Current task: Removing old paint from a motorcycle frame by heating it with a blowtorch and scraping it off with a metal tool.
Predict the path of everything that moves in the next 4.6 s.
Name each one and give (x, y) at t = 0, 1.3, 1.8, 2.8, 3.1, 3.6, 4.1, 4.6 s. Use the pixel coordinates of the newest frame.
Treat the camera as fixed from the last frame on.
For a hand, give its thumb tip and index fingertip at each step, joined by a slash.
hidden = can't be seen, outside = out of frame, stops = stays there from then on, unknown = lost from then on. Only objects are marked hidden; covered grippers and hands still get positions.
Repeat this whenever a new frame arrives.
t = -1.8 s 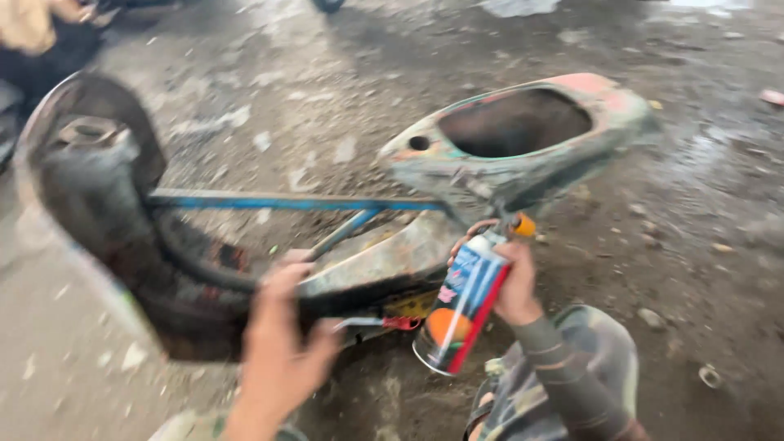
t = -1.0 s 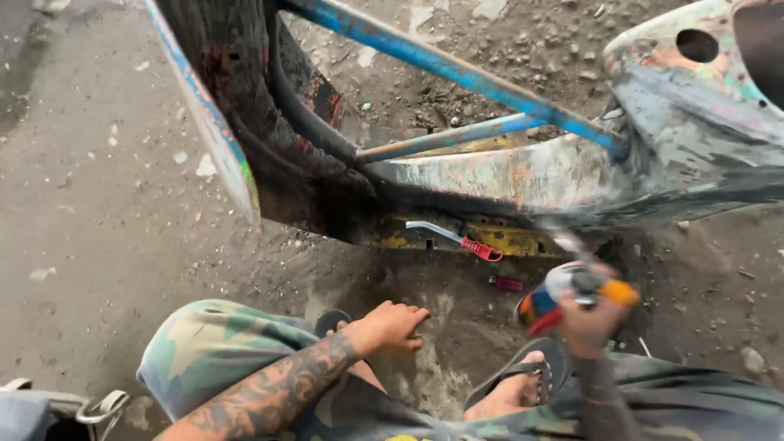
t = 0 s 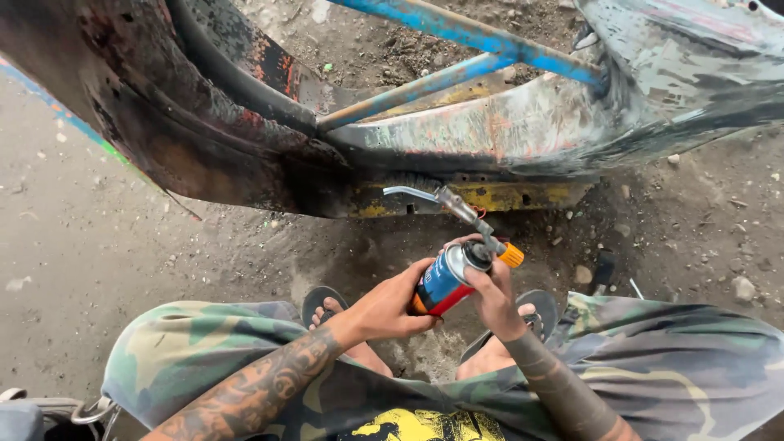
butane canister blowtorch: (448, 279) (449, 311) (448, 311) (441, 312) (440, 308) (428, 296) stops
left hand: (436, 326)/(437, 259) (421, 348)/(427, 287) (421, 343)/(428, 285) (415, 342)/(421, 285) (416, 347)/(421, 285) (414, 344)/(413, 281) stops
right hand: (467, 269)/(460, 244) (496, 287)/(495, 258) (495, 289)/(496, 273) (491, 284)/(489, 273) (501, 273)/(487, 253) (494, 254)/(476, 261) (486, 254)/(479, 277) (482, 266)/(478, 274)

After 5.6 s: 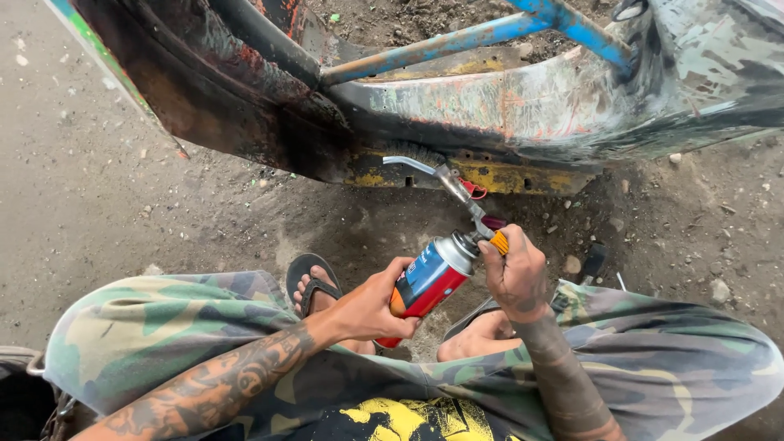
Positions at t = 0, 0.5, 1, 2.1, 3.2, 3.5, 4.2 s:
butane canister blowtorch: (430, 282) (431, 280) (418, 293) (417, 315) (421, 309) (423, 306) (409, 310)
left hand: (416, 325)/(422, 266) (416, 328)/(421, 268) (397, 352)/(410, 273) (398, 356)/(404, 284) (416, 350)/(415, 282) (425, 336)/(412, 271) (409, 336)/(403, 274)
right hand: (483, 242)/(495, 244) (483, 245)/(497, 241) (502, 289)/(498, 264) (480, 313)/(487, 291) (466, 306)/(487, 284) (454, 310)/(475, 290) (448, 318)/(469, 292)

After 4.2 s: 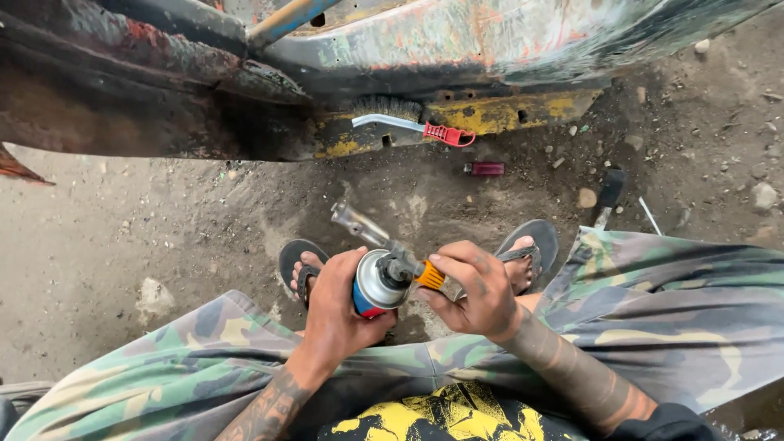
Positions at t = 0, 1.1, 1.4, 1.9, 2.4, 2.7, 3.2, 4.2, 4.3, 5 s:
butane canister blowtorch: (377, 285) (371, 291) (375, 290) (357, 278) (355, 298) (360, 307) (362, 309) (364, 312) (364, 312) (361, 306)
magenta lighter: (486, 168) (486, 168) (486, 168) (479, 166) (411, 200) (389, 224) (391, 218) (394, 217) (394, 217) (404, 199)
left hand: (388, 310)/(365, 249) (389, 298)/(364, 253) (387, 299)/(364, 251) (375, 311)/(357, 244) (365, 329)/(360, 265) (366, 341)/(369, 274) (367, 342)/(371, 276) (370, 345)/(377, 281) (370, 345)/(377, 280) (369, 341)/(372, 272)
right hand: (419, 288)/(434, 257) (425, 288)/(436, 264) (425, 292)/(438, 266) (475, 189)/(481, 163) (414, 186)/(400, 180) (391, 203)/(370, 215) (396, 201)/(379, 202) (401, 201)/(389, 204) (401, 202)/(390, 205) (399, 199)/(410, 201)

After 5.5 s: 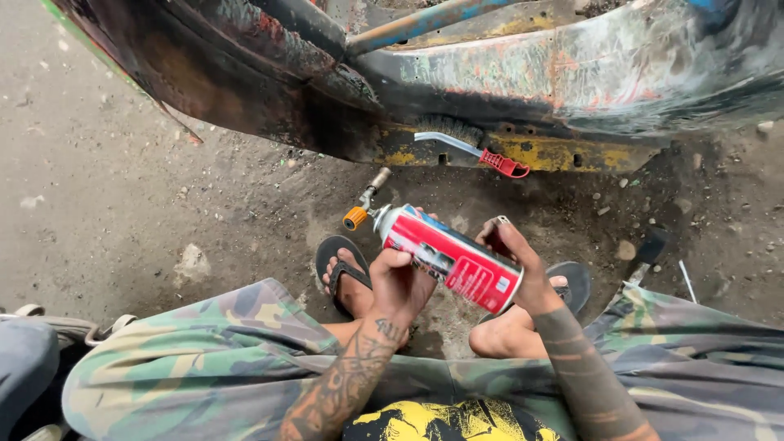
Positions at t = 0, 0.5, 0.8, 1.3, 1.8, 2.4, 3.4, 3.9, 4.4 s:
butane canister blowtorch: (446, 256) (443, 257) (457, 246) (460, 245) (301, 256) (342, 239) (347, 230) stops
magenta lighter: (497, 229) (518, 268) (541, 255) (521, 236) (655, 216) hidden (480, 227) stops
left hand: (407, 258)/(423, 213) (397, 257)/(421, 210) (416, 246)/(442, 217) (473, 274)/(465, 206) (368, 240)/(357, 220) (376, 237)/(314, 192) (315, 238)/(315, 217) stops
right hand: (505, 225)/(484, 231) (448, 297)/(510, 235) (494, 257)/(541, 224) (463, 258)/(524, 218) (570, 212)/(640, 191) (523, 187)/(511, 207) (428, 252)/(430, 250) (420, 253)/(439, 251) (431, 249)/(431, 247)

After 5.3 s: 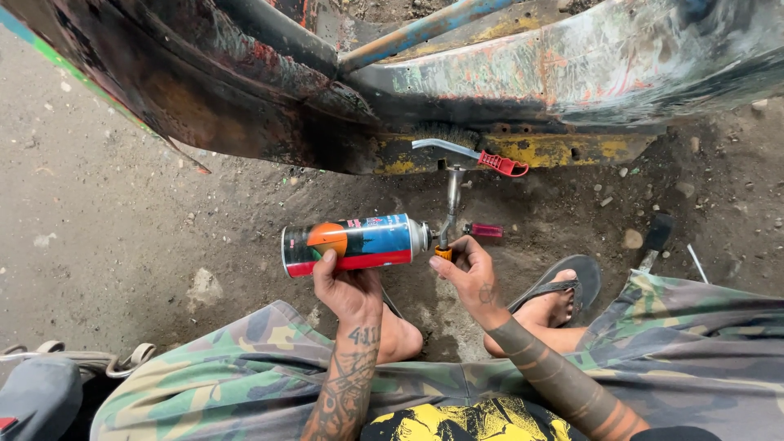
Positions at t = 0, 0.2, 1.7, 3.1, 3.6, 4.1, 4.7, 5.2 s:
right hand: (431, 259)/(443, 254) (431, 258)/(444, 255) (444, 256)/(432, 261) (470, 246)/(441, 251) (479, 241)/(448, 261) (476, 243)/(448, 260) (474, 244)/(445, 261) (469, 249)/(443, 257)

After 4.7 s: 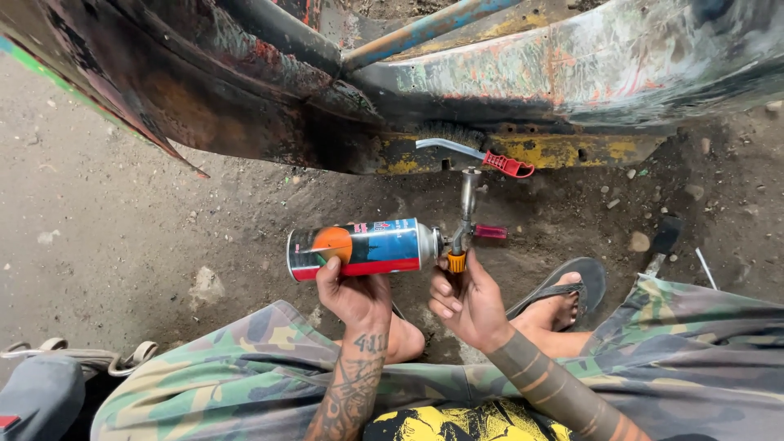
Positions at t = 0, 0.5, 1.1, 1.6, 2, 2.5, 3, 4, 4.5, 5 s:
right hand: (476, 243)/(446, 260) (471, 248)/(444, 256) (456, 251)/(452, 251) (453, 255)/(452, 254) (454, 254)/(448, 251) (457, 252)/(444, 252) stops

